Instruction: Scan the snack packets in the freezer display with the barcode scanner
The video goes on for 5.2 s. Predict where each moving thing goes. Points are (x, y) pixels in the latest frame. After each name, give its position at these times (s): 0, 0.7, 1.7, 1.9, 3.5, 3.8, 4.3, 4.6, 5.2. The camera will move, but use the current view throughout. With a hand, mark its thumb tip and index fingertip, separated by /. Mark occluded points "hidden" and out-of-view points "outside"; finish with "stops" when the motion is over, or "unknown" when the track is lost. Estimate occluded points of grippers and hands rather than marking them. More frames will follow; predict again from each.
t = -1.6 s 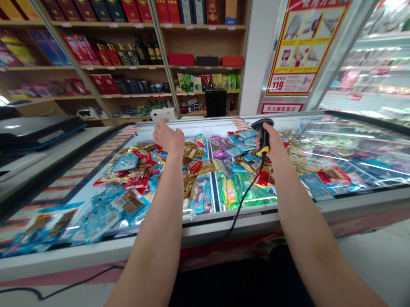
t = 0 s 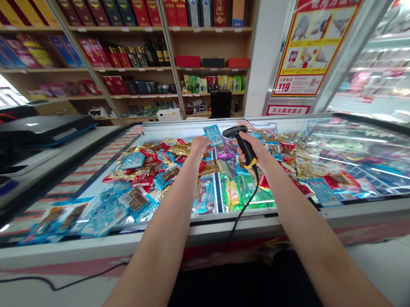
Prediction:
black and yellow barcode scanner: (243, 143) (243, 146) (246, 143) (250, 140) (262, 138) (251, 141) (243, 146) (241, 148) (239, 149)
light blue snack packet: (213, 135) (212, 134) hidden hidden (189, 146) (189, 146) hidden hidden hidden
right hand: (239, 132)/(237, 143) (237, 134)/(238, 146) (241, 131)/(239, 142) (247, 127)/(244, 138) (262, 127)/(259, 135) (249, 131)/(246, 139) (238, 136)/(236, 145) (234, 137)/(234, 148) (233, 138)/(232, 148)

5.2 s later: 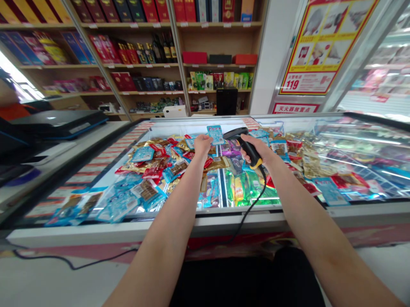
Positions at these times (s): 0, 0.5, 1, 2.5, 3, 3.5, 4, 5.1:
black and yellow barcode scanner: (246, 146) (246, 146) (264, 135) (267, 136) (251, 141) (249, 142) (248, 143) (255, 140)
light blue snack packet: (215, 134) (215, 134) (211, 135) (200, 141) stops
small gold snack packet: (250, 156) (250, 156) (250, 156) (242, 148) (224, 144) (220, 140) (220, 140) hidden
left hand: (213, 139)/(210, 139) (212, 139)/(210, 138) (200, 134)/(200, 133) (238, 152)/(235, 148) (220, 152)/(219, 141) (214, 148)/(215, 137) (213, 146)/(215, 137) (235, 151)/(231, 149)
right hand: (240, 134)/(239, 145) (240, 134)/(239, 145) (262, 125)/(257, 134) (266, 125)/(262, 133) (246, 131)/(245, 139) (245, 130)/(243, 141) (243, 132)/(242, 142) (251, 128)/(249, 138)

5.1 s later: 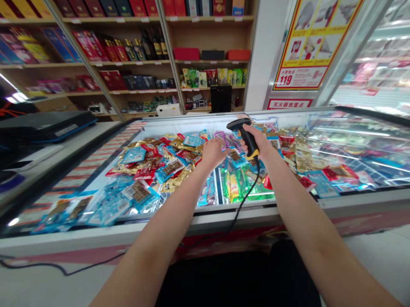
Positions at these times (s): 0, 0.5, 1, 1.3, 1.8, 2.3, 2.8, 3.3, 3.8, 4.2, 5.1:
black and yellow barcode scanner: (247, 136) (254, 135) (257, 134) (258, 133) (254, 134) (247, 138) (246, 139) (252, 135) (276, 130) (274, 130) (253, 135)
blue snack packet with clear window: (236, 157) (237, 155) (241, 151) (242, 150) (230, 141) (220, 139) (217, 140) (211, 141) (215, 142) stops
blue snack packet with clear window: hidden (254, 161) (254, 161) (254, 161) (254, 161) (254, 161) (254, 161) (254, 161) (254, 161) (251, 159) (223, 139)
left hand: (229, 149)/(225, 146) (241, 162)/(235, 146) (234, 155)/(233, 143) (230, 148)/(233, 150) (219, 139)/(221, 140) (211, 137)/(212, 138) (210, 137)/(210, 138) (203, 137)/(205, 137) (226, 143)/(223, 146) (258, 165)/(243, 158) (219, 140)/(217, 143)
right hand: (243, 125)/(242, 135) (251, 124)/(249, 133) (255, 123)/(252, 131) (256, 122)/(254, 131) (251, 123)/(249, 132) (240, 127)/(241, 138) (239, 128)/(240, 139) (247, 124)/(245, 134) (274, 119)/(268, 127) (272, 118)/(266, 126) (248, 124)/(247, 134)

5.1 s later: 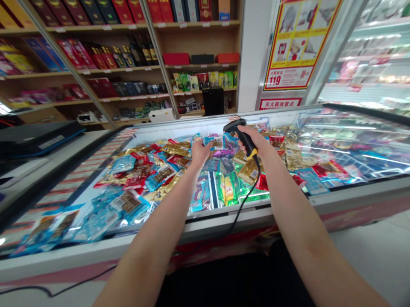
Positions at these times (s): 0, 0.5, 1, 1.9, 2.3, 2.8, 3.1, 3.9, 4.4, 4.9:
black and yellow barcode scanner: (243, 137) (236, 141) (234, 142) (266, 124) (269, 130) (256, 132) (248, 137) (247, 137) (241, 143) (240, 143)
blue snack packet with clear window: (214, 142) (204, 142) (204, 142) hidden hidden hidden hidden hidden hidden hidden
large gold snack packet: (249, 171) (249, 171) (249, 171) (250, 168) (245, 154) (241, 147) (228, 147) (212, 137) (208, 136) (208, 137)
red snack packet: (262, 182) (262, 182) (262, 182) (268, 169) (271, 164) (248, 155) (240, 154) stops
left hand: (211, 143)/(209, 147) (201, 142)/(200, 145) (201, 142)/(201, 144) (279, 194)/(283, 177) (274, 169)/(272, 161) (246, 149)/(241, 140) (230, 148)/(224, 140) (207, 140)/(208, 138) (203, 138)/(204, 137) (202, 137)/(203, 137)
right hand: (238, 126)/(237, 136) (230, 130)/(229, 141) (228, 131)/(228, 142) (265, 103)/(253, 121) (266, 110)/(257, 126) (253, 116)/(249, 129) (244, 125)/(242, 135) (236, 136)/(241, 137) (232, 142)/(242, 151) (233, 143)/(243, 152)

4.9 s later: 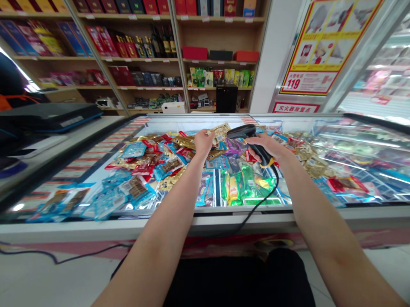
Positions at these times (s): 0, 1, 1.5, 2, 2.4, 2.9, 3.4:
black and yellow barcode scanner: (253, 143) (253, 145) (253, 145) (258, 140) (264, 135) (264, 137) (263, 138)
large gold snack packet: (220, 133) (219, 134) (219, 134) (217, 140) (214, 151) (214, 151) hidden
left hand: (213, 133)/(213, 133) (212, 133)/(213, 133) (212, 134)/(212, 133) (208, 132)/(207, 133) (207, 132)/(205, 125) (225, 152)/(224, 153) (202, 156)/(204, 156)
right hand: (245, 143)/(254, 153) (245, 144)/(255, 153) (245, 144)/(255, 152) (250, 136)/(253, 141) (258, 128)/(258, 133) stops

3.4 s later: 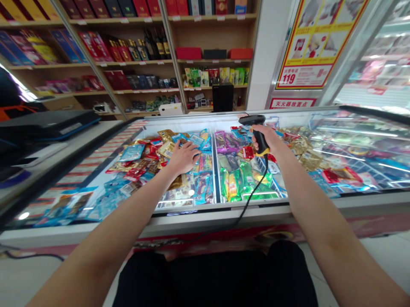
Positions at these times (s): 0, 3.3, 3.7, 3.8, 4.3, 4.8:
black and yellow barcode scanner: (258, 135) (289, 130) (297, 131) (298, 129) (284, 138) (262, 138)
right hand: (251, 127)/(252, 132) (282, 114)/(277, 124) (294, 113)/(286, 124) (296, 112)/(287, 123) (279, 126)/(275, 132) (258, 128)/(257, 134)

